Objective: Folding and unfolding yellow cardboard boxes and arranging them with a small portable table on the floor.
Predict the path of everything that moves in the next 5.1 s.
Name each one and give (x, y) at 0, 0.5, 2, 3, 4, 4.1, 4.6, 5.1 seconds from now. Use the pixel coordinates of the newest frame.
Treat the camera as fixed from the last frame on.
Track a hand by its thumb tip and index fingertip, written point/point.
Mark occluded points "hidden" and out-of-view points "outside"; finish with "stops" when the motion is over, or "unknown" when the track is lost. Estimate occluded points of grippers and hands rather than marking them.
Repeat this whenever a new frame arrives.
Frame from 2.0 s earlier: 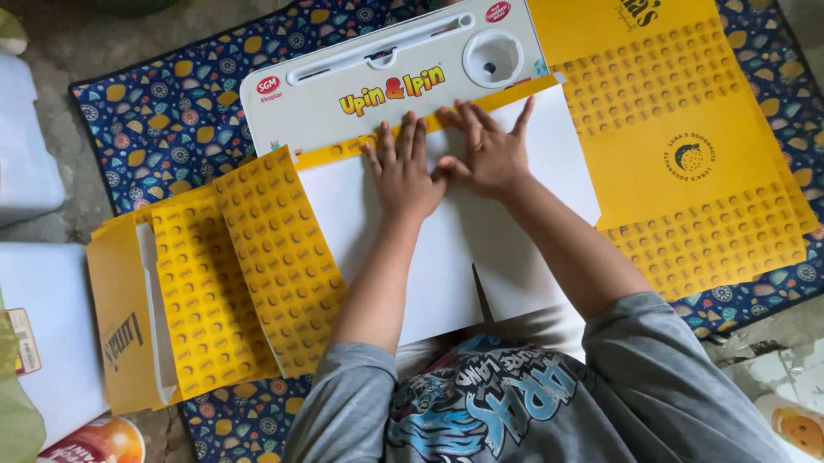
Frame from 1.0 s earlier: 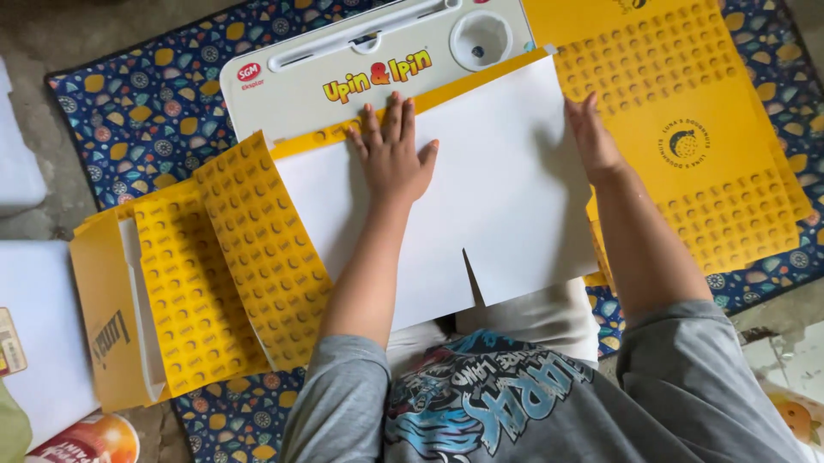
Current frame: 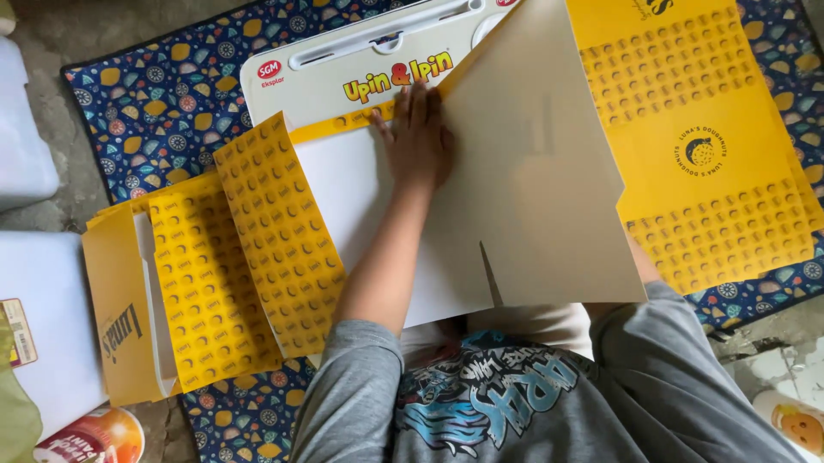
yellow Luna's cardboard box: (425, 206) (388, 214) (385, 214) (377, 216) (378, 215) (380, 214) (379, 214) (367, 224)
left hand: (441, 131)/(432, 87) (445, 126)/(430, 86) (266, 107)/(268, 76) (279, 111)/(281, 114) (330, 126)/(326, 114) (347, 133)/(338, 100) (371, 116)/(347, 102) (389, 96)/(377, 111)
right hand: (557, 72)/(500, 31) (494, 95)/(440, 60) (433, 88)/(429, 52) (400, 122)/(394, 79) (399, 125)/(395, 79) (399, 122)/(398, 73) (437, 89)/(447, 70) (446, 107)/(456, 105)

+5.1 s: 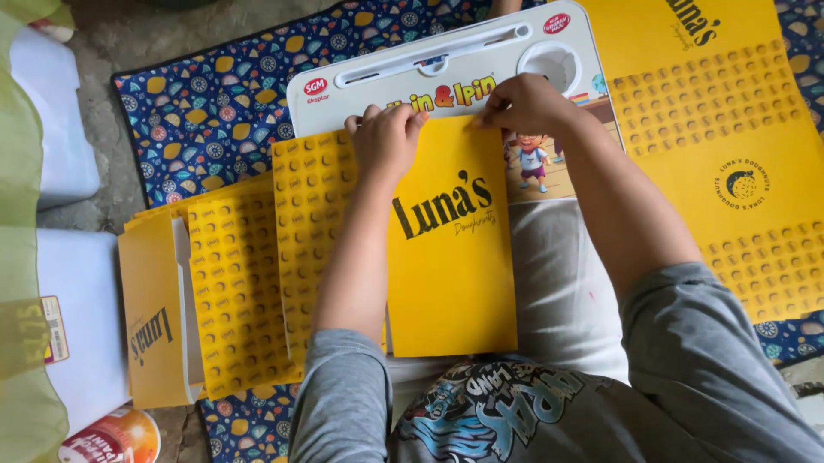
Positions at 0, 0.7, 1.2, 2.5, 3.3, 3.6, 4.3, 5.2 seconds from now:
yellow Luna's cardboard box: (397, 238) (398, 234) (398, 226) (408, 206) (405, 209) (407, 208) (418, 207) (486, 222)
left hand: (428, 114)/(414, 128) (455, 119)/(456, 96) (470, 129)/(457, 88) (422, 125)/(390, 97) (427, 139)/(387, 100) (429, 139)/(387, 102) (433, 140)/(388, 107) (422, 226)/(387, 220)
right hand: (482, 128)/(492, 125) (477, 118)/(491, 94) (457, 134)/(467, 93) (407, 123)/(426, 66) (428, 110)/(446, 68) (439, 104)/(469, 63) (430, 93)/(473, 59) (418, 160)/(428, 112)

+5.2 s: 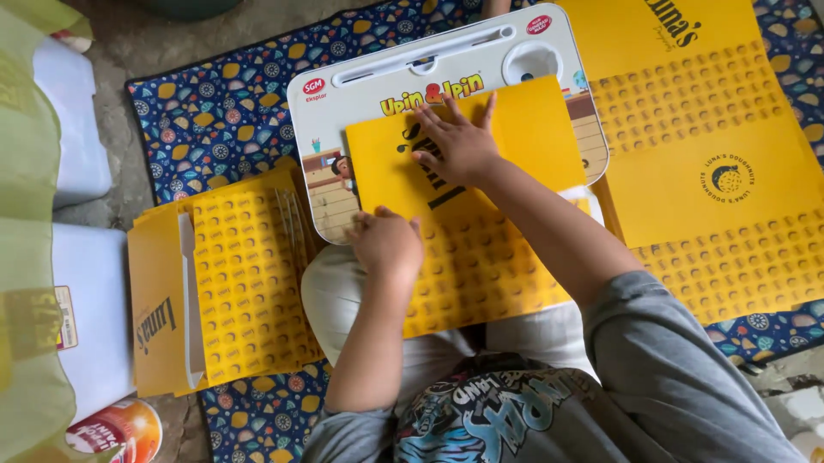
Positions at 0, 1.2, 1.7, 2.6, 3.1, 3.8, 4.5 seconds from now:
yellow Luna's cardboard box: (474, 212) (450, 231) (452, 228) (460, 227) (457, 213) (400, 108) (402, 117)
left hand: (414, 217)/(380, 213) (392, 158)/(350, 134) (386, 170)/(352, 134) (388, 159)/(345, 130) (369, 195)/(329, 170) (356, 170)/(333, 163) (440, 210)/(434, 188)
right hand: (408, 154)/(418, 110) (463, 136)/(483, 87) (385, 172)/(389, 131) (492, 141)/(518, 83) (573, 248)/(593, 208) (450, 178)/(450, 146) (448, 194)/(446, 171)

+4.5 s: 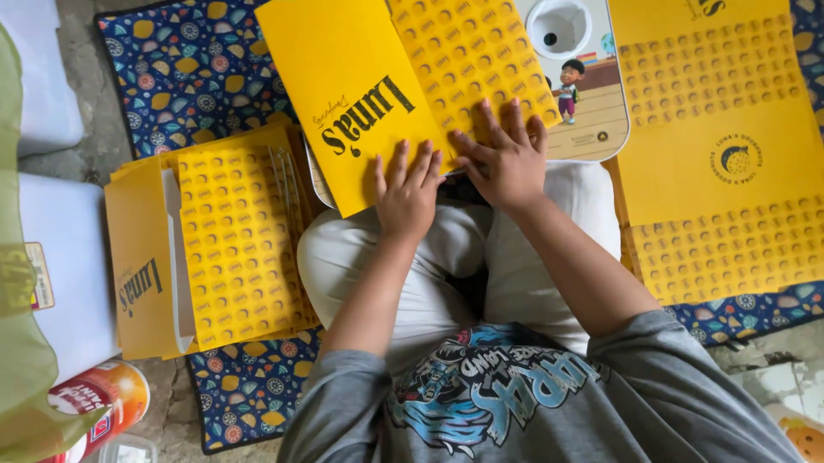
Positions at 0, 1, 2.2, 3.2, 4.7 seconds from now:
yellow Luna's cardboard box: (412, 71) (425, 62) (401, 78) (419, 82) (452, 66)
left hand: (445, 177)/(441, 152) (409, 167)/(407, 154) (330, 188)/(311, 179) (349, 188)/(336, 174) (385, 186)/(375, 186)
right hand: (456, 160)/(455, 134) (488, 153)/(477, 130) (489, 156)/(475, 135) (371, 241)/(363, 194) (362, 194)/(365, 186)

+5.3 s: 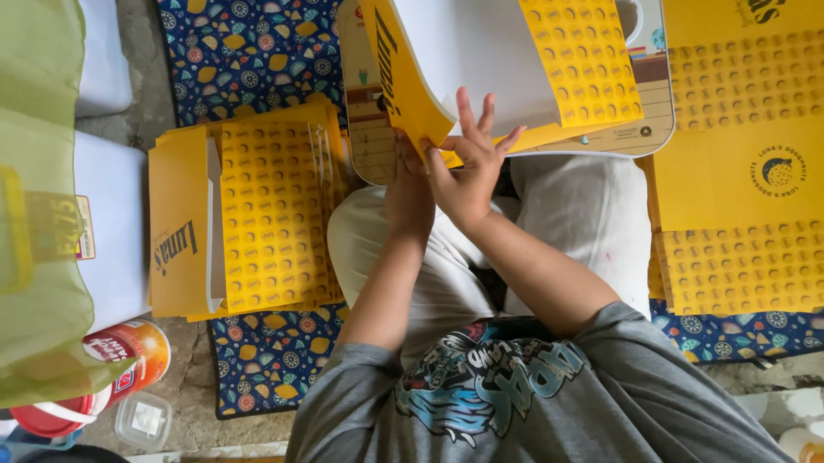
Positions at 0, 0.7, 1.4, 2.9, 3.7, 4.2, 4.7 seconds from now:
yellow Luna's cardboard box: (500, 51) (503, 54) (504, 62) (504, 68) (510, 58) stops
left hand: (427, 172)/(403, 134) (432, 174)/(420, 136) (437, 189)/(424, 146) (438, 186)/(435, 159) (517, 172)/(508, 132) (513, 149)/(506, 130) (496, 149)/(510, 126)
right hand: (427, 141)/(436, 154) (520, 114)/(522, 131) (529, 133)/(541, 141) (468, 209)/(493, 139) (531, 176)/(540, 145) (558, 127)/(546, 111) (565, 124)/(546, 115)

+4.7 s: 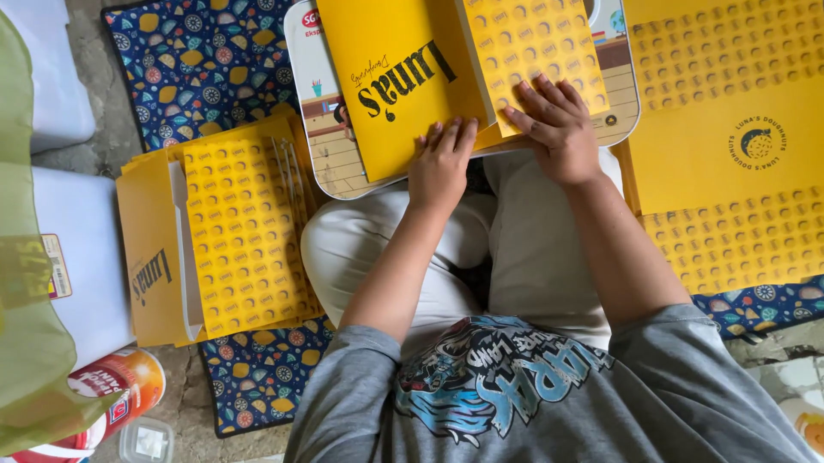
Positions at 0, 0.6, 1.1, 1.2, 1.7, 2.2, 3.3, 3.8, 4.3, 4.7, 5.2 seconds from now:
yellow Luna's cardboard box: (463, 58) (462, 59) (461, 62) (459, 61) (460, 57) (461, 55) (462, 37) (460, 45) (462, 41) (447, 43) (178, 205)
left hand: (460, 148)/(472, 123) (472, 147)/(476, 126) (475, 162)/(479, 129) (475, 166)/(479, 129) (468, 160)/(464, 135) (477, 160)/(469, 134) (453, 125)/(389, 66) (394, 97)/(354, 78) (386, 100)/(337, 104) (371, 105)/(336, 113) (111, 253)/(58, 267)
right hand: (525, 118)/(504, 110) (514, 125)/(498, 111) (496, 136)/(491, 114) (496, 134)/(492, 115) (498, 129)/(496, 110) (497, 129)/(495, 107) (490, 123)/(495, 72) (552, 59)/(583, 19) (550, 93)/(593, 52) (539, 108)/(545, 83) (304, 227)/(297, 193)

